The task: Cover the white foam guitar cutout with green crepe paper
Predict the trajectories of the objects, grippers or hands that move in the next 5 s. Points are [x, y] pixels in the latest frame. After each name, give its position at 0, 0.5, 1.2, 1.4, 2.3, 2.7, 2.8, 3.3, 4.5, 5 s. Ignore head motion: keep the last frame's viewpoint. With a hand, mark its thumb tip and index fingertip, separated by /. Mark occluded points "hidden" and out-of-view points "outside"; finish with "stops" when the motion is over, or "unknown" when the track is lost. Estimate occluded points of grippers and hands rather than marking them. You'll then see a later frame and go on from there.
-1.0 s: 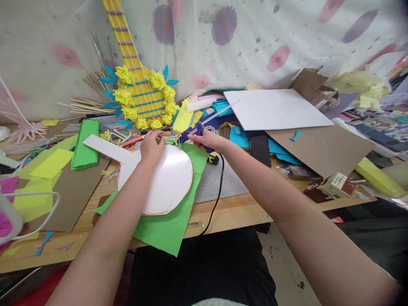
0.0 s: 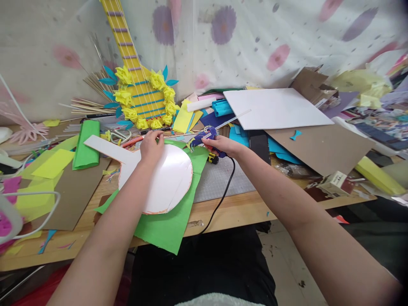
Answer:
blue hot glue gun: [206, 136] [206, 137] [198, 135] [200, 136] [211, 141] [213, 141] [212, 141] [205, 137] [221, 141] [221, 141]
left hand: [161, 136]/[164, 134] [161, 136]/[164, 133] [161, 136]/[164, 134] [161, 136]/[164, 134] [161, 136]/[164, 134] [161, 137]/[164, 133] [161, 137]/[164, 133] [160, 136]/[164, 133] [158, 140]/[159, 142] [169, 161]/[172, 156]
right hand: [199, 139]/[208, 148] [199, 139]/[209, 149] [189, 136]/[200, 145] [192, 136]/[203, 146] [205, 143]/[215, 152] [206, 144]/[217, 153] [205, 143]/[216, 152] [198, 138]/[207, 147] [182, 141]/[182, 139] [174, 145]/[176, 145]

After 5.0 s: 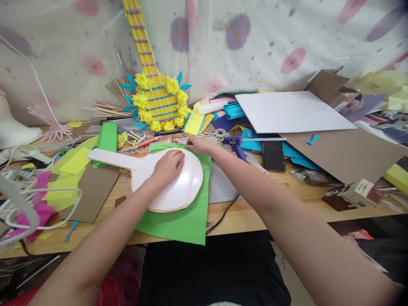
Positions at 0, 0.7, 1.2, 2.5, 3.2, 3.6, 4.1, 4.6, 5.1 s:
left hand: [182, 161]/[185, 156] [183, 162]/[187, 157] [182, 161]/[185, 158] [165, 145]/[169, 139] [163, 144]/[163, 133] [163, 141]/[167, 136] [162, 141]/[167, 137] [167, 143]/[172, 135] [171, 146]/[179, 136]
right hand: [186, 146]/[188, 146] [183, 146]/[185, 146] [181, 149]/[180, 149] [176, 144]/[173, 144] [176, 145]/[173, 144] [176, 147]/[172, 146] [180, 152]/[175, 142] [185, 155]/[179, 143] [191, 151]/[186, 145]

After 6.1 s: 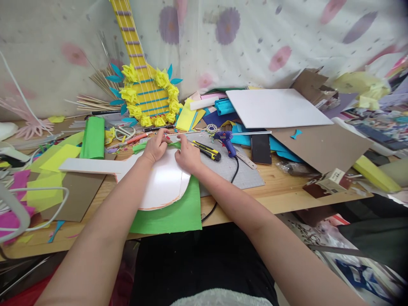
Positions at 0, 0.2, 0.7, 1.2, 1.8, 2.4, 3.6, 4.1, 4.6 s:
green crepe paper sheet: [174, 216] [174, 216] [175, 216] [173, 213] [172, 211] [172, 211] [187, 208] stops
blue hot glue gun: [225, 139] [225, 139] [225, 139] [225, 139] [225, 139] [225, 139] [225, 137] [227, 130] [190, 124]
left hand: [165, 145]/[171, 133] [166, 146]/[172, 132] [168, 146]/[175, 135] [171, 142]/[175, 132] [164, 137]/[161, 139] [162, 138]/[158, 141] [153, 145]/[152, 145] [181, 157]/[179, 149] [180, 157]/[183, 151]
right hand: [180, 151]/[177, 137] [180, 150]/[176, 138] [181, 152]/[176, 136] [182, 143]/[186, 131] [184, 145]/[191, 136] [166, 164]/[172, 150] [224, 146]/[234, 142] [219, 135]/[222, 136] [181, 128]/[188, 134]

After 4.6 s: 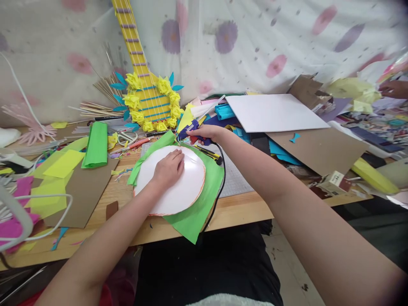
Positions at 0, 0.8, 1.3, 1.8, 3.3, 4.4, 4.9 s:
blue hot glue gun: [192, 129] [188, 128] [188, 126] [177, 126] [187, 126] [200, 129] [210, 130]
left hand: [183, 161]/[185, 155] [163, 145]/[164, 141] [158, 147]/[163, 142] [159, 150]/[159, 141] stops
right hand: [184, 133]/[190, 138] [180, 133]/[190, 140] [180, 130]/[190, 137] [170, 132]/[180, 137] [181, 131]/[192, 137] [193, 132]/[204, 137] [203, 134]/[214, 140]

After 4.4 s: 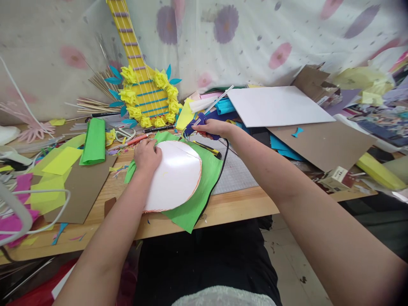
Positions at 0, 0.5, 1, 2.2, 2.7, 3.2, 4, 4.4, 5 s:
blue hot glue gun: [197, 124] [207, 125] [210, 128] [192, 125] [180, 124] [188, 118] [224, 136] stops
left hand: [156, 147]/[157, 140] [156, 147]/[157, 140] [156, 147]/[157, 140] [156, 147]/[157, 139] [155, 148]/[156, 138] [154, 148]/[148, 131] [150, 143]/[144, 128] [171, 153]/[174, 151] [175, 159]/[181, 153]
right hand: [190, 128]/[201, 133] [200, 129]/[212, 136] [203, 132]/[215, 140] [185, 128]/[196, 135] [174, 127]/[186, 132] [181, 120]/[189, 131] [220, 148]/[230, 146] [177, 133]/[178, 138] [177, 136]/[174, 139]

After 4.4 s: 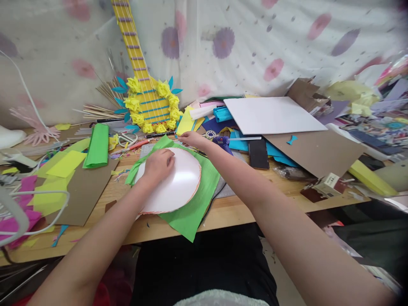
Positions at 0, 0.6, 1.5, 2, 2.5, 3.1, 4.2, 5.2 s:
left hand: [171, 157]/[174, 155] [175, 163]/[180, 157] [171, 151]/[163, 141] [162, 148]/[163, 147] [168, 150]/[167, 146] [164, 149]/[166, 146] [174, 151]/[172, 149] [179, 152]/[184, 144]
right hand: [177, 139]/[179, 143] [177, 142]/[175, 145] [173, 145]/[169, 145] [172, 144]/[169, 144] [172, 145]/[170, 145] [189, 143]/[183, 141] [188, 148]/[185, 149] [188, 156]/[186, 146]

